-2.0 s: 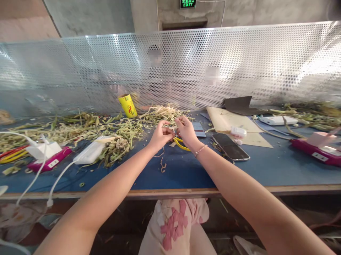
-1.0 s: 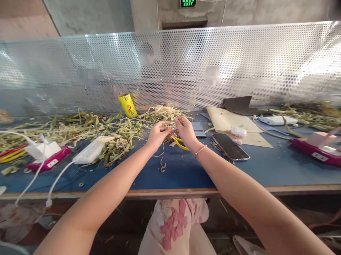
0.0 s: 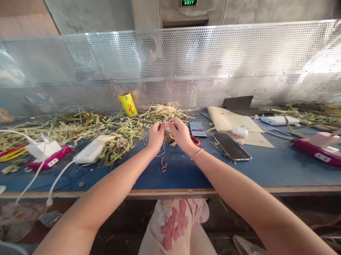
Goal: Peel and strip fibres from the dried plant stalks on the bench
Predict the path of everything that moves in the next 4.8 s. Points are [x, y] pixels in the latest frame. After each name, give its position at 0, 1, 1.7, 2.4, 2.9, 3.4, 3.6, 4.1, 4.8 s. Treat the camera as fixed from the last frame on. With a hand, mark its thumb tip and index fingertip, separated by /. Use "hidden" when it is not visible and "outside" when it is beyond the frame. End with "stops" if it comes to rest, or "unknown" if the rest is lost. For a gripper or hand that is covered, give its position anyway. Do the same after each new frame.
left hand: [165, 121]/[166, 128] [161, 118]/[160, 125] [151, 116]/[153, 122] [157, 118]/[156, 124] [168, 120]/[166, 126] [162, 119]/[162, 128] [161, 119]/[161, 127] [165, 120]/[164, 125] [164, 118]/[166, 122]

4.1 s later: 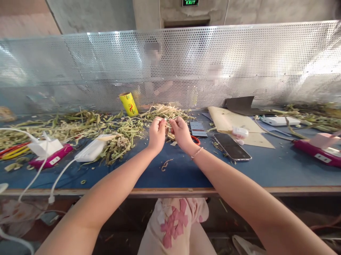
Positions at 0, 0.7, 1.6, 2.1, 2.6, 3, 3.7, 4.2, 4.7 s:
dried plant stalk piece: [167, 123] [168, 123] [172, 129] [172, 128] [171, 127] [170, 128] [168, 128] [167, 127] [171, 127]
left hand: [166, 119]/[165, 125] [165, 118]/[167, 122] [172, 130]/[172, 130] [168, 126]/[169, 126] [173, 129]/[171, 128] [170, 125]/[168, 126] [169, 124]/[165, 127] [170, 126]/[167, 127] [172, 127]/[169, 127]
right hand: [170, 120]/[174, 126] [172, 120]/[174, 126] [174, 117]/[179, 124] [180, 115]/[178, 118] [168, 124]/[170, 125] [171, 124]/[173, 126] [171, 126]/[170, 126] [169, 128]/[169, 128] [170, 124]/[174, 128]

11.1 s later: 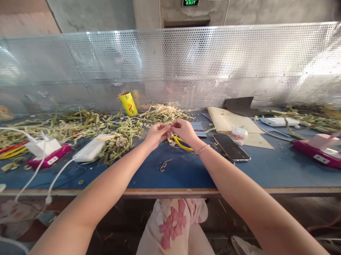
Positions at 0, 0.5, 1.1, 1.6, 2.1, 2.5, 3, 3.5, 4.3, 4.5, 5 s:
left hand: [172, 126]/[167, 128] [171, 126]/[171, 128] [170, 127]/[169, 128] [168, 124]/[167, 128] [172, 126]/[169, 126] [169, 124]/[166, 124] [168, 123]/[165, 123] [166, 122]/[164, 120] [172, 124]/[170, 122] [170, 124]/[169, 122] [169, 124]/[167, 123]
right hand: [171, 129]/[171, 128] [171, 125]/[173, 126] [170, 125]/[173, 126] [169, 125]/[171, 125] [170, 124]/[171, 124] [171, 123]/[173, 127] [171, 124]/[171, 127] [173, 124]/[174, 126] [174, 120]/[175, 124] stops

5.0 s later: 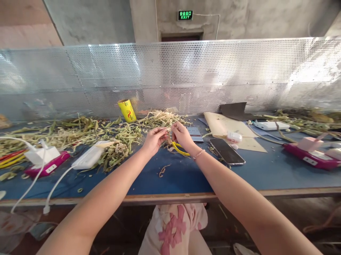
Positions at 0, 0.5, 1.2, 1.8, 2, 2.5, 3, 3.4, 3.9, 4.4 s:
left hand: [168, 130]/[166, 129] [169, 132]/[166, 131] [169, 131]/[166, 132] [166, 129]/[164, 132] [167, 130]/[165, 132] [166, 130]/[165, 133] [162, 127]/[160, 130] [165, 127]/[162, 130] [158, 127]/[157, 130] [167, 130]/[166, 130]

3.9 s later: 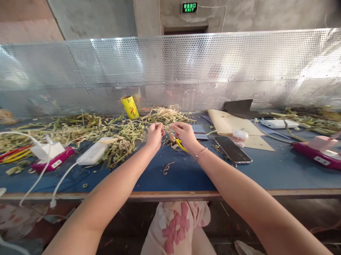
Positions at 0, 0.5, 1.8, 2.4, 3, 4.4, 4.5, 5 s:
dried plant stalk piece: [167, 130] [173, 129] [175, 129] [170, 129] stops
left hand: [162, 124]/[161, 126] [171, 127]/[170, 127] [174, 132]/[174, 131] [171, 126]/[171, 128] [171, 126]/[169, 130] [169, 125]/[167, 128] [169, 126]/[166, 129] [165, 125]/[164, 124]
right hand: [171, 125]/[170, 128] [174, 121]/[179, 127] [176, 120]/[180, 124] [174, 124]/[176, 128] [174, 124]/[177, 130] [171, 123]/[175, 130] [172, 122]/[175, 129] [170, 129]/[171, 129]

